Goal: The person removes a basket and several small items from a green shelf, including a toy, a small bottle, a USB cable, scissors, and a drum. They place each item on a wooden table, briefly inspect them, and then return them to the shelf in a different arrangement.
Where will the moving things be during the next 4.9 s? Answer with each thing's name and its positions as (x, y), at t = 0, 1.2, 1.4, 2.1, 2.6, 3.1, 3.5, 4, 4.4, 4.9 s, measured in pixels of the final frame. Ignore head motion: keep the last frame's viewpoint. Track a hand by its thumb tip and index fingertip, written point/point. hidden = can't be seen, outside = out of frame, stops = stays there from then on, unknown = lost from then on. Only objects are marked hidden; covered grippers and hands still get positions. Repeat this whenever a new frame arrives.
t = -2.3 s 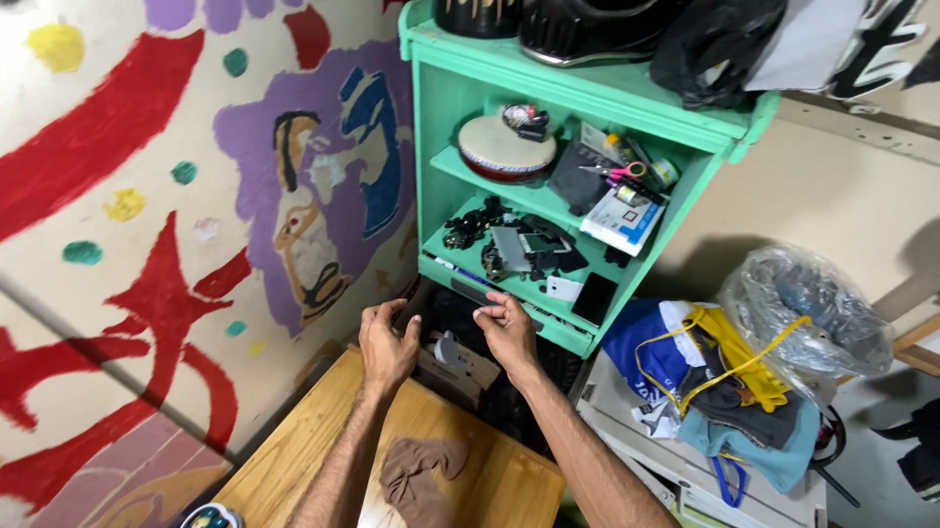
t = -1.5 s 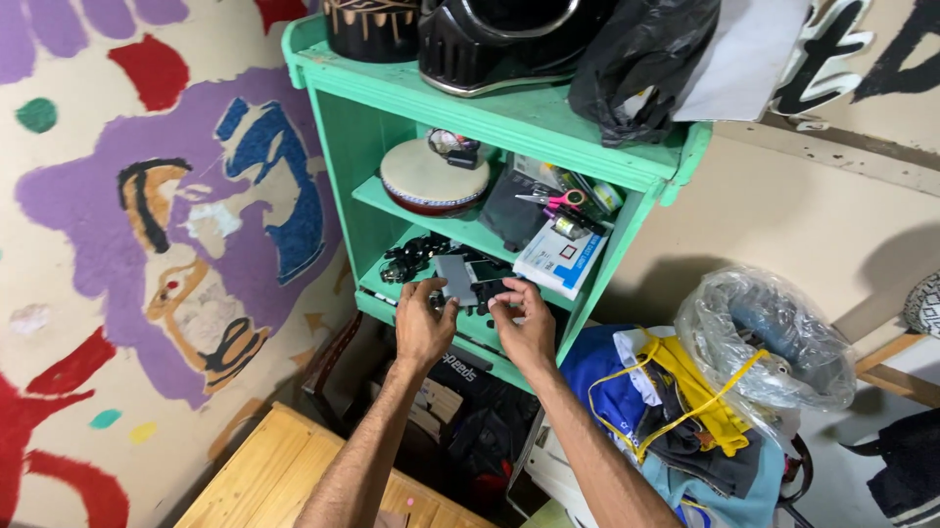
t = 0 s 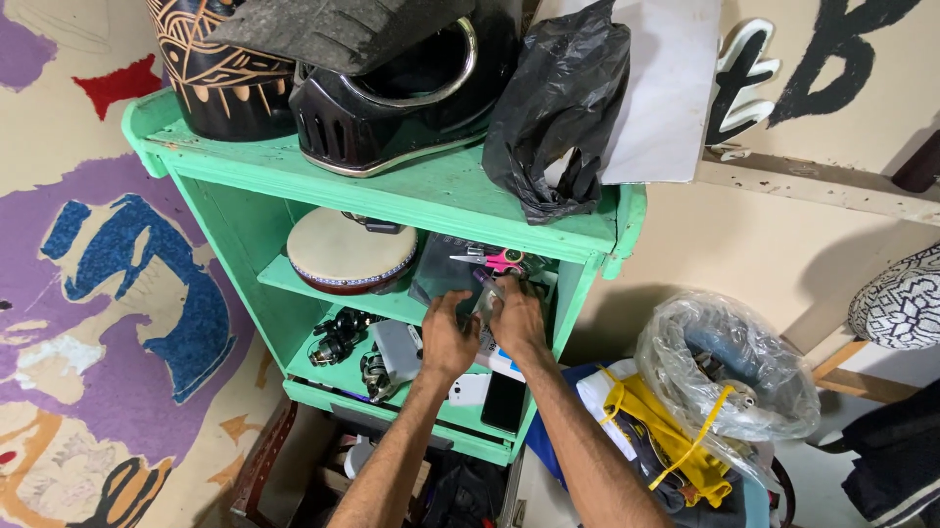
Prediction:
small bottle with purple cap: (486, 287) (467, 284) (445, 294) (302, 419) outside outside outside outside outside outside
small yellow-green and white container: hidden (479, 295) (458, 305) (304, 447) outside outside outside outside outside outside
left hand: (474, 317)/(468, 293) (475, 304)/(461, 287) (457, 307)/(450, 301) (301, 450)/(307, 445) outside outside outside outside outside outside
right hand: (495, 298)/(497, 283) (487, 296)/(492, 280) (463, 306)/(470, 292) (319, 439)/(332, 425) outside outside outside outside outside outside

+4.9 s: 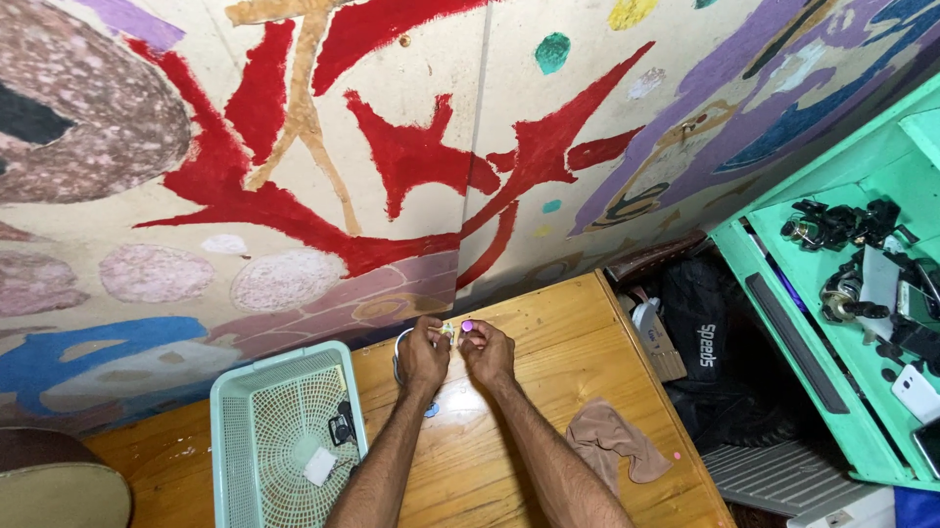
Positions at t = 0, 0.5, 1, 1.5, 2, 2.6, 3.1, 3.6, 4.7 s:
small bottle with purple cap: (467, 330) (460, 329) (458, 330) (447, 353) stops
small yellow-green and white container: (448, 331) (445, 333) (446, 339) (443, 354) (440, 371) stops
left hand: (445, 336)/(442, 329) (443, 341)/(440, 334) (444, 347)/(440, 339) (451, 346)/(447, 340) (537, 332)/(537, 324) (783, 350)/(777, 332) outside outside outside
right hand: (461, 343)/(460, 326) (458, 337)/(454, 325) (455, 348)/(453, 328) (484, 347)/(490, 325) (583, 353)/(596, 329) (898, 421)/(934, 400) outside outside outside

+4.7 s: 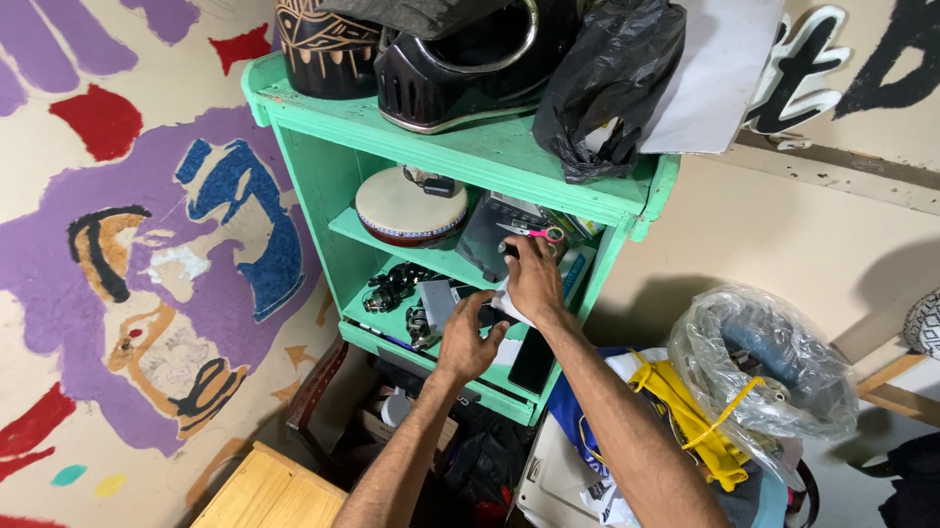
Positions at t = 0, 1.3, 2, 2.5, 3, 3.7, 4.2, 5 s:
small black tube: (511, 249) (246, 441) (186, 526) (199, 525) outside outside outside outside
left hand: (503, 322)/(494, 291) (235, 468)/(227, 439) (156, 527)/(164, 499) (161, 525)/(175, 495) outside/(144, 519) outside outside outside
right hand: (509, 258)/(507, 240) (280, 406)/(283, 392) (242, 489)/(235, 485) (237, 517)/(240, 480) outside/(210, 515) outside outside outside

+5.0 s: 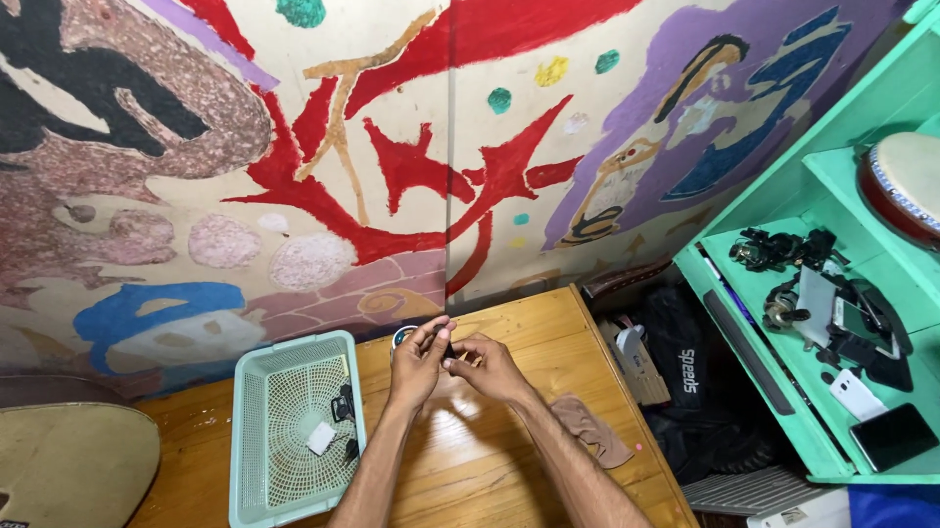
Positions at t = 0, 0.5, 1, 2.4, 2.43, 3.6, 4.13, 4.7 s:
left hand: (449, 331)/(449, 314) (450, 351)/(442, 334) (447, 356)/(439, 340) (519, 353)/(511, 339) (527, 353)/(518, 338) (829, 385)/(819, 354) (928, 383)/(923, 341) outside
right hand: (446, 365)/(443, 349) (449, 349)/(444, 333) (448, 353)/(441, 342) (534, 366)/(547, 342) (543, 367)/(557, 342) outside outside outside

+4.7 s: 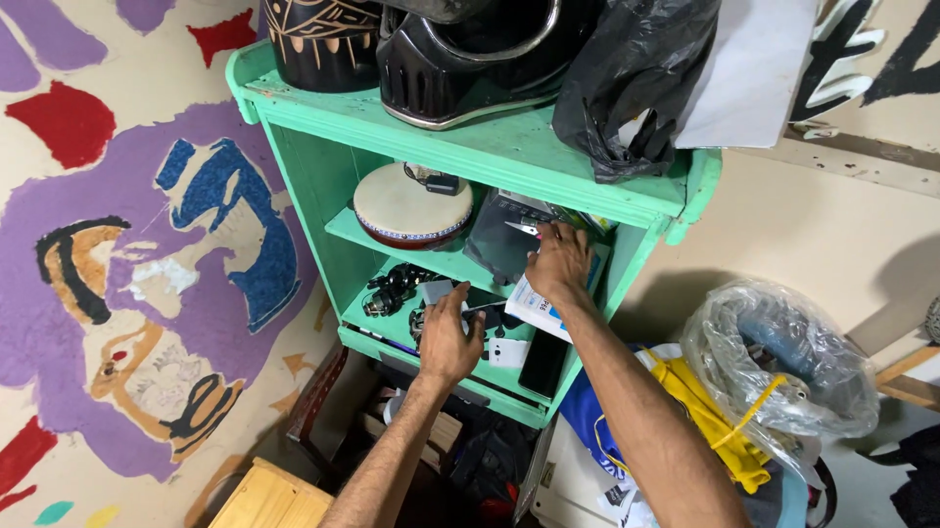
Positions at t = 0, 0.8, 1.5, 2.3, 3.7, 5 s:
pink-handled scissors: (538, 232) hidden hidden (460, 422) (353, 514) outside
silver nail clipper: hidden hidden hidden (451, 404) (276, 523) outside
left hand: (479, 314)/(468, 284) (469, 303)/(460, 275) (474, 308)/(471, 284) (459, 430)/(451, 412) outside/(288, 527) outside
right hand: (531, 255)/(539, 231) (529, 241)/(527, 230) (495, 266)/(487, 248) (457, 395)/(443, 372) (348, 467)/(341, 466) outside

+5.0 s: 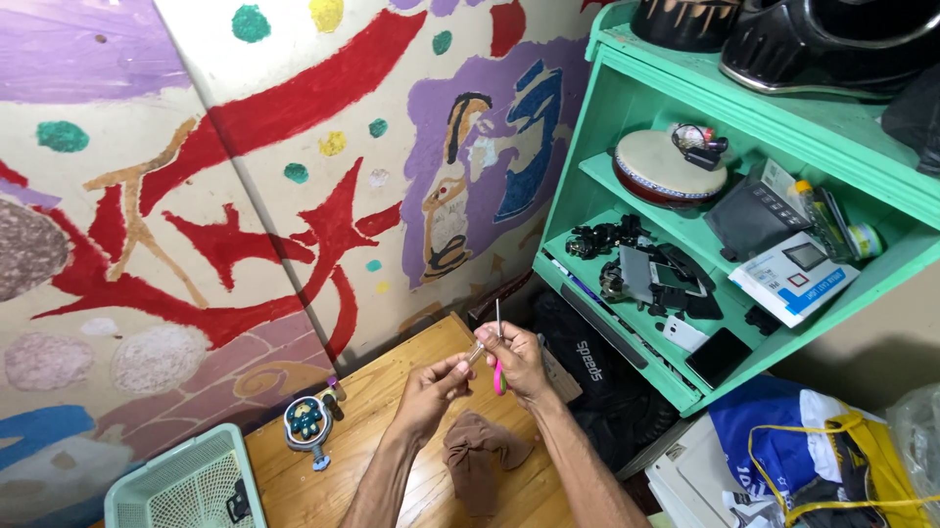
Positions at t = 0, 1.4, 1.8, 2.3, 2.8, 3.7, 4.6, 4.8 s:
pink-handled scissors: (499, 359) (359, 411) (356, 396) (355, 384) (352, 387) hidden (371, 425) (371, 425)
silver nail clipper: (476, 353) (361, 410) (366, 406) (363, 401) (357, 404) (347, 418) stops
left hand: (465, 370)/(473, 359) (368, 422)/(363, 424) (373, 417)/(369, 421) (366, 412)/(364, 418) (359, 412)/(353, 415) (384, 399)/(375, 397) (506, 361)/(495, 339) (522, 348)/(513, 325)
right hand: (479, 333)/(477, 335) (388, 418)/(385, 406) (385, 412)/(385, 403) (385, 411)/(383, 406) (382, 413)/(381, 407) (421, 399)/(424, 392) (550, 376)/(564, 355) (569, 366)/(586, 344)

